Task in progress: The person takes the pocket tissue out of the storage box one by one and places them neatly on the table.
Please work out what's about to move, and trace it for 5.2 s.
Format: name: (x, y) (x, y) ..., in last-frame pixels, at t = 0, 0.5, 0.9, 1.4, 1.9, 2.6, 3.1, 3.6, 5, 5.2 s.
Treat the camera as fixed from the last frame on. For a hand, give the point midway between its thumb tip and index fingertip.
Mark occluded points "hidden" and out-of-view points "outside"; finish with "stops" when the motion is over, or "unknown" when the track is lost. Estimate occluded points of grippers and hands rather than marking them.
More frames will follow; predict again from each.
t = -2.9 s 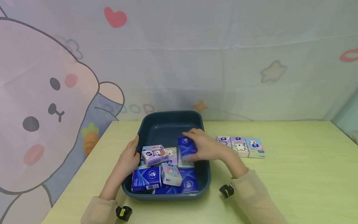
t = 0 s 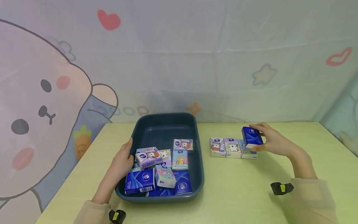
dark blue tissue pack: (252, 137) (262, 141) (263, 144) (262, 147) stops
right hand: (244, 135) (253, 139) (255, 142) (255, 145) (254, 145) (252, 145) (251, 142) (241, 137) (192, 145) (186, 148)

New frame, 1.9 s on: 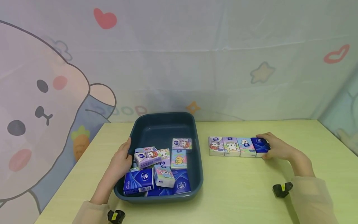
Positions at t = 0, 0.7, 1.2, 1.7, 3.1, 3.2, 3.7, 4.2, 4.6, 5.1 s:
right hand: (252, 144) (251, 144) (249, 140) (240, 136) (190, 144) (185, 147) (179, 153) (179, 155) (177, 156) (177, 156)

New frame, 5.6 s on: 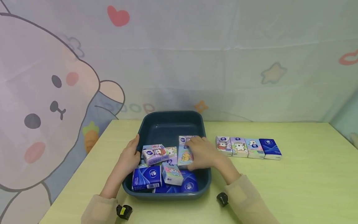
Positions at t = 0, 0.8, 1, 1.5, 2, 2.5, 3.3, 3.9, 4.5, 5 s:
light blue tissue pack with yellow cartoon: (186, 156) (203, 150) (208, 149) (225, 150) (227, 156) (226, 159) stops
right hand: (184, 153) (201, 147) (206, 147) (221, 149) (223, 155) (222, 156) (223, 159) (223, 159) (222, 160) (219, 156)

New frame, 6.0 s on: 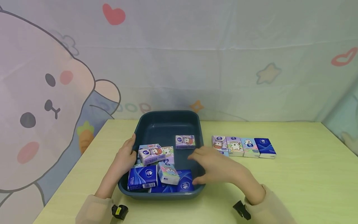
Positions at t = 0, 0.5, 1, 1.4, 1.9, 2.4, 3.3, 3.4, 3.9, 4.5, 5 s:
dark blue tissue pack: (185, 181) (185, 181) (184, 181) (184, 181) (183, 180) (184, 177) (190, 166) (191, 164) (196, 162) (206, 161) (221, 157)
right hand: (189, 166) (184, 172) (181, 175) (181, 176) (180, 175) (181, 174) (186, 161) (187, 160) (191, 156) (200, 157) (214, 152)

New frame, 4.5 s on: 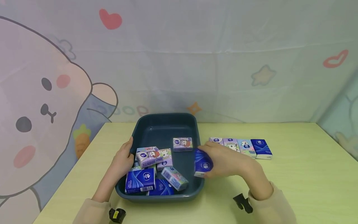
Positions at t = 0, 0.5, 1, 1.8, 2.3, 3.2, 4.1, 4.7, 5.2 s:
dark blue tissue pack: (204, 162) (218, 159) (231, 158) (235, 161) (234, 162) stops
right hand: (198, 159) (212, 154) (224, 155) (229, 158) (229, 158) (228, 158) (226, 161) (219, 151) (205, 146)

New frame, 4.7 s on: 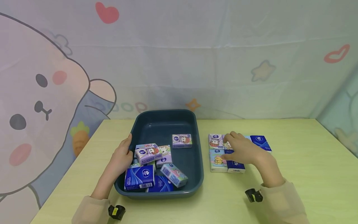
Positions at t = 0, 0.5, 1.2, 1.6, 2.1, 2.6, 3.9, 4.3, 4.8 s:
pastel tissue pack with pink cartoon: (175, 175) (175, 175) (175, 175) (175, 175) (174, 175) (174, 176) (184, 159) (204, 149) (229, 147)
right hand: (219, 148) (205, 143) (186, 154) (180, 162) (175, 168) (172, 171) (183, 155) (200, 147) (221, 146)

